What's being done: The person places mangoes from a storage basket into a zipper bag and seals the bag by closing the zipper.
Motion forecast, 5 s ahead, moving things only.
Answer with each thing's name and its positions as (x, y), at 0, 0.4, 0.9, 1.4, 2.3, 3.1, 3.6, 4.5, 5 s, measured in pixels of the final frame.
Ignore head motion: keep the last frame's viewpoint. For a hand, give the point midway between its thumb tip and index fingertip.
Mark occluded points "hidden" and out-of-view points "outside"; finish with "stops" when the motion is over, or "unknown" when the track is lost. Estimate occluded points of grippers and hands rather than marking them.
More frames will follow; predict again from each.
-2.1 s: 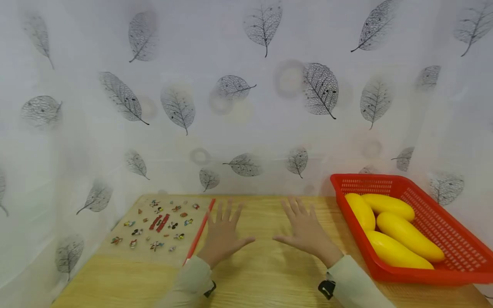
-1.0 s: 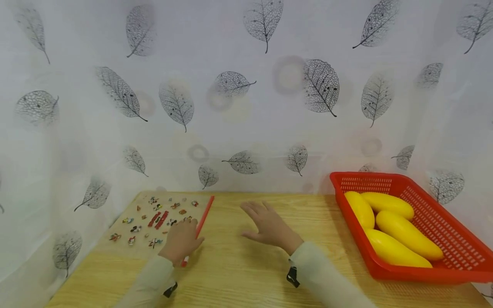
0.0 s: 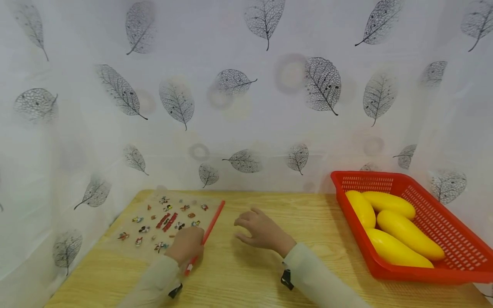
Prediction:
clear zipper bag with red zip and cartoon prints: (166, 225) (167, 226) (169, 227) (181, 230) (199, 231) (217, 231) (208, 219) (216, 235) (218, 235)
left hand: (198, 247) (203, 246) (200, 248) (210, 246) (223, 246) (222, 228) (223, 222) (228, 224) (233, 217)
right hand: (235, 232) (231, 238) (221, 238) (224, 233) (240, 223) (248, 210) (251, 202) (252, 221) (252, 251)

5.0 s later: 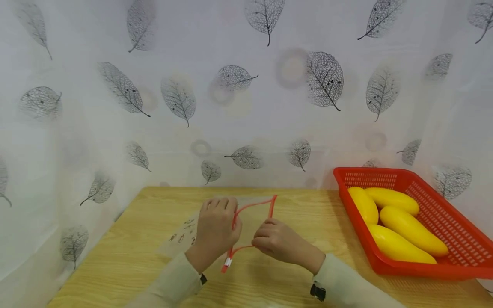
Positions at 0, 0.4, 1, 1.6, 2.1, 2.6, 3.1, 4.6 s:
clear zipper bag with red zip and cartoon prints: (220, 231) (225, 223) (228, 227) (232, 231) (228, 229) (223, 226) stops
left hand: (234, 213) (227, 202) (233, 211) (246, 229) (228, 219) (227, 213) (231, 212) (226, 205)
right hand: (253, 246) (261, 239) (265, 233) (263, 223) (266, 225) (265, 234) (261, 233) (263, 228)

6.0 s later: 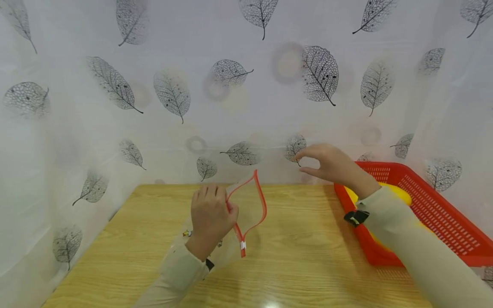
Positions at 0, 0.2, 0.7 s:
right hand: (298, 167) (314, 160) (339, 160)

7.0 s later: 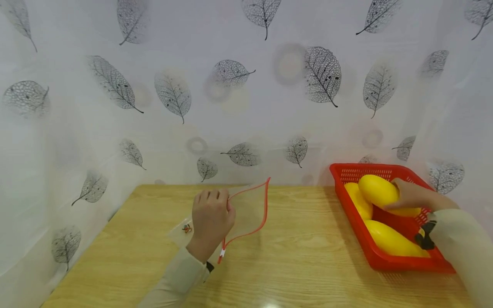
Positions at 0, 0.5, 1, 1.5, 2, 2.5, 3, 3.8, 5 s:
yellow mango: (387, 195) (382, 190) (371, 180) (350, 175) (328, 178) (304, 188) (288, 195) (275, 202) (268, 206)
right hand: (384, 197) (381, 192) (370, 182) (352, 177) (329, 180) (307, 189) (292, 196) (278, 203) (275, 207)

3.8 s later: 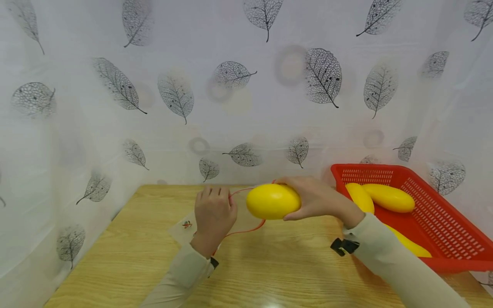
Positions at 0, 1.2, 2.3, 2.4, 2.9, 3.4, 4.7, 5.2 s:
clear zipper bag with red zip and cartoon prints: (223, 219) (224, 219) (226, 224) (222, 227) (212, 229) (211, 230) (227, 202) (226, 216)
yellow mango: (276, 201) (269, 206) (258, 220) (255, 234) (246, 240) (246, 240) (213, 220) (214, 229)
left hand: (227, 199) (229, 198) (231, 197) (231, 197) (229, 197) (229, 197) (209, 164) (221, 185)
right hand: (279, 202) (276, 206) (271, 210) (271, 209) (269, 222) (259, 223) (260, 177) (264, 186)

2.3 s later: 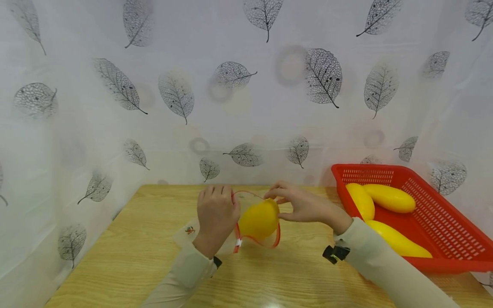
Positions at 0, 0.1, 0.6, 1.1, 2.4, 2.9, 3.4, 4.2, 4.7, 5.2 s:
clear zipper bag with red zip and cartoon prints: (226, 224) (222, 227) (212, 229) (211, 230) (228, 202) (226, 216) (224, 223) stops
yellow mango: (258, 220) (255, 234) (246, 240) (246, 240) (213, 220) (214, 229) (209, 233) (205, 227) stops
left hand: (231, 197) (231, 197) (229, 197) (229, 197) (209, 164) (221, 185) (234, 197) (241, 197) (237, 200) (235, 202)
right hand: (271, 210) (271, 209) (269, 222) (259, 223) (260, 178) (264, 186) (269, 187) (271, 189) (308, 169) (365, 170)

